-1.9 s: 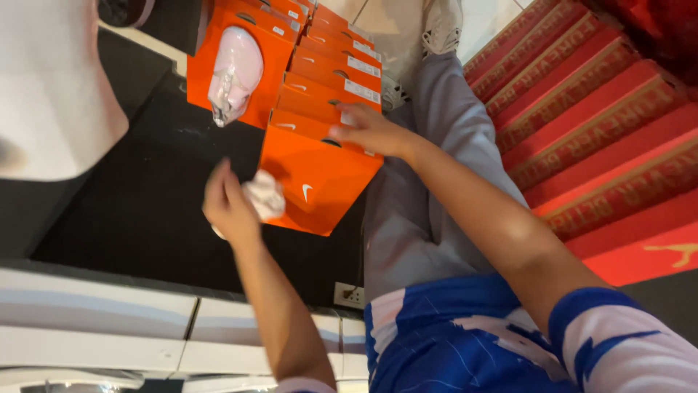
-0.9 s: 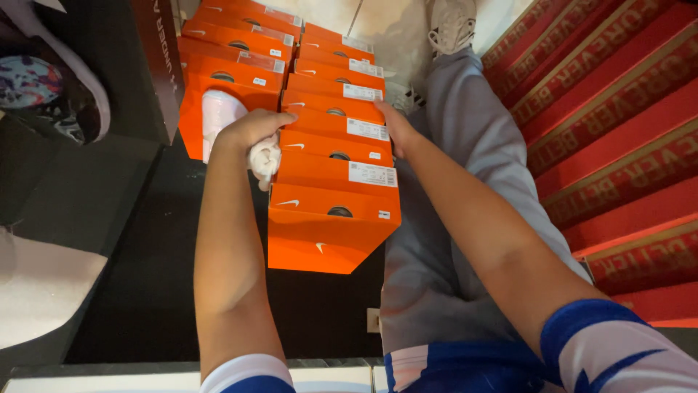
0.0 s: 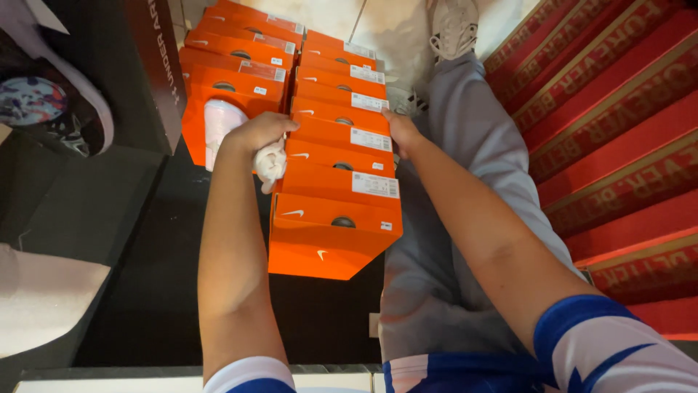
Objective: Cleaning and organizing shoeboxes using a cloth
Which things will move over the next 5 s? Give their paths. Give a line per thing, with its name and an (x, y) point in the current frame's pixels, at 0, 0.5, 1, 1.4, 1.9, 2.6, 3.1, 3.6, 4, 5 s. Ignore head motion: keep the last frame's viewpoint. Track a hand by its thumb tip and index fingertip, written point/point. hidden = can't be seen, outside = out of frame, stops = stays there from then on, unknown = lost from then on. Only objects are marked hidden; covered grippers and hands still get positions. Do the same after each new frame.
pale pink cloth: (269, 164) (266, 158) (368, 67) (422, 33) (408, 5) (319, 37) (512, 366) outside hidden outside
left hand: (305, 127)/(296, 132) (287, 111)/(280, 123) outside outside/(382, 10) outside outside (598, 305)/(485, 235) unknown
right hand: (385, 107)/(381, 121) (397, 88)/(392, 100) outside outside outside outside outside outside outside unknown

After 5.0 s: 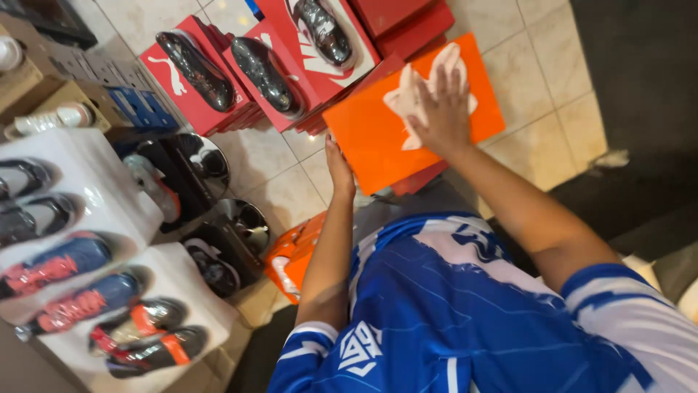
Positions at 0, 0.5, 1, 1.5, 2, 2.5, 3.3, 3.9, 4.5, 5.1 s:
pale pink cloth: (428, 93) (402, 68) (400, 76) (381, 136) (384, 109) (451, 49) (495, 123) (467, 177) (428, 194) (486, 150)
orange Nike shoebox: (409, 118) (411, 136) (404, 127) (394, 118) (398, 120) (392, 121) (436, 123) (413, 109) (421, 113) (434, 123)
left hand: (331, 137)/(326, 133) (346, 140)/(327, 138) (337, 135)/(326, 132) (321, 129)/(317, 120) (324, 133)/(320, 126) (320, 130)/(319, 126) (387, 134)/(378, 113) (393, 154)/(369, 129) (396, 142)/(378, 127) (410, 140)/(399, 121)
right hand: (405, 121)/(410, 80) (394, 79)/(411, 67) (385, 79)/(397, 73) (374, 157)/(361, 129) (367, 142)/(352, 117) (456, 37)/(444, 44) (501, 115)/(504, 114) (480, 171)/(482, 170) (427, 178)/(418, 187) (461, 182)/(478, 160)

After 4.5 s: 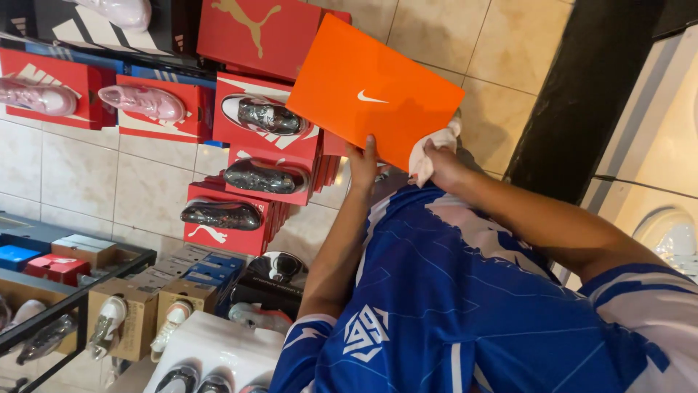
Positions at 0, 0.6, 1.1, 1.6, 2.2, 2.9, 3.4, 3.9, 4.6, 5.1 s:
pale pink cloth: (433, 150) (442, 77) (375, 54) (393, 91) (334, 186) (434, 185) (432, 87) (430, 30) (491, 24) (391, 150)
orange Nike shoebox: (373, 94) (392, 90) (383, 108) (384, 109) (371, 118) (392, 101) (419, 86) (423, 82) (426, 84) (417, 79)
left hand: (369, 135)/(350, 135) (380, 123)/(362, 116) (362, 139)/(344, 135) (355, 135)/(339, 125) (330, 198)/(317, 191) (432, 155)/(430, 116) (451, 62)/(453, 48) (477, 47)/(439, 14) (506, 45)/outside (383, 164)/(369, 150)
right hand: (419, 139)/(422, 150) (446, 119)/(443, 90) (389, 99)/(372, 91) (401, 104)/(398, 99) (381, 59)/(372, 19) (468, 18)/outside (514, 14)/outside (510, 11)/outside outside outside

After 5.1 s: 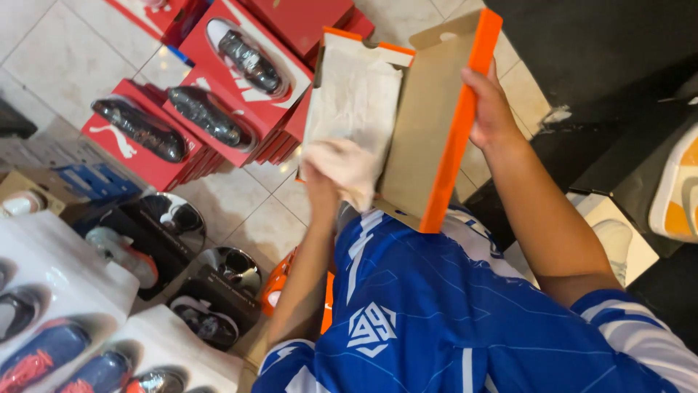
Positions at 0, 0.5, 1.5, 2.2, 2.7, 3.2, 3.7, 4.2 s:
pale pink cloth: (345, 169) (336, 242) (287, 299) (291, 345) (285, 323) (298, 328) stops
orange Nike shoebox: (393, 120) (331, 133) (261, 212) (248, 310) (259, 307) (262, 321) stops
left hand: (332, 178)/(325, 160) (311, 218)/(314, 218) (258, 284)/(267, 267) (263, 350)/(284, 333) (279, 327)/(276, 337) (290, 334)/(288, 351) (285, 334)/(285, 351) (283, 335)/(285, 352)
right hand: (465, 81)/(466, 51) (371, 86)/(368, 59) (284, 173)/(268, 160) (233, 280)/(220, 277) (251, 288)/(239, 272) (250, 307)/(240, 288) stops

